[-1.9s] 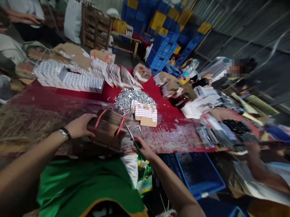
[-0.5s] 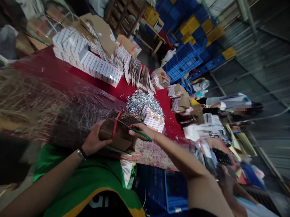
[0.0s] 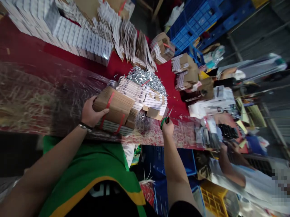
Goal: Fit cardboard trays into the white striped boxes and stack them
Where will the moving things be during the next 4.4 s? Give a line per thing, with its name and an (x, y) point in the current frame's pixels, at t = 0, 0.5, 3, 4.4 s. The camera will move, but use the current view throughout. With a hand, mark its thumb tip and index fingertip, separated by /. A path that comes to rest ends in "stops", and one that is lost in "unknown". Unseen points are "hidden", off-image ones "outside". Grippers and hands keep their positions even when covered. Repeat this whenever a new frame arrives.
green-handled scissors: (166, 119) (160, 125) stops
bundle of flat cardboard boxes: (119, 107) (124, 107) (123, 104) (123, 103)
red plastic strap: (108, 106) (110, 106) (83, 71) (83, 71)
red plastic strap: (121, 125) (121, 133) hidden hidden
red pen-like tool: hidden hidden (155, 139) (117, 140)
left hand: (108, 108)/(98, 96) (110, 117)/(107, 112) (107, 114)/(103, 106) (107, 120)/(100, 121)
right hand: (164, 119)/(165, 119) (133, 132)/(137, 130) (158, 129)/(142, 127) (108, 134)/(107, 132)

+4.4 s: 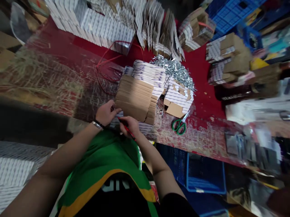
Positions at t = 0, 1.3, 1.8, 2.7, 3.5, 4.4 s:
red pen-like tool: (128, 131) (160, 120) (126, 130) (156, 118) (154, 120) (142, 118)
flat white striped box: (134, 127) (125, 135) (125, 135) (125, 135) hidden hidden
flat white striped box: hidden hidden hidden (127, 131) (119, 136) (119, 136)
left hand: (120, 109)/(114, 109) (101, 137)/(113, 126) (118, 110)/(124, 100) (102, 132)/(105, 127) (118, 110)/(122, 105) (117, 108)/(122, 101)
right hand: (120, 123)/(119, 122) (143, 117)/(144, 114) (117, 119)/(120, 121) (139, 114)/(139, 112) (142, 104)/(143, 108) (125, 108)/(126, 112)

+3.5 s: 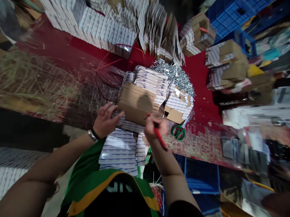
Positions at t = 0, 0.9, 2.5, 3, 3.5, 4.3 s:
red pen-like tool: (158, 134) (145, 130) (131, 132) (175, 110) (129, 132) (132, 130)
flat white striped box: hidden hidden hidden (132, 129) (121, 145) (121, 145)
left hand: (118, 120)/(123, 115) (118, 118)/(124, 112) (117, 120)/(122, 110) (113, 128)/(117, 126) (118, 116)/(123, 107) (120, 116)/(125, 106)
right hand: (145, 116)/(146, 120) (127, 119)/(128, 123) (121, 123)/(123, 125) (154, 105)/(156, 108) (120, 121)/(123, 124) (122, 120)/(124, 122)

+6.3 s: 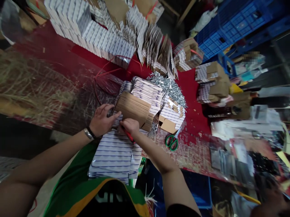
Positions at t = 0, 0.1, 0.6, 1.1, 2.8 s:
red pen-like tool: (128, 134) (142, 131) (128, 134) (162, 127) (134, 128)
flat white striped box: hidden (124, 128) (115, 153) (115, 153) hidden
flat white striped box: hidden hidden hidden (129, 125) (120, 143)
left hand: (114, 119)/(120, 113) (114, 122)/(119, 118) (109, 124)/(115, 117) (114, 125)/(119, 121) (115, 116)/(121, 111)
right hand: (120, 124)/(122, 127) (132, 119)/(133, 121) (119, 125)/(120, 128) (147, 115)/(146, 116) (124, 119)/(125, 122)

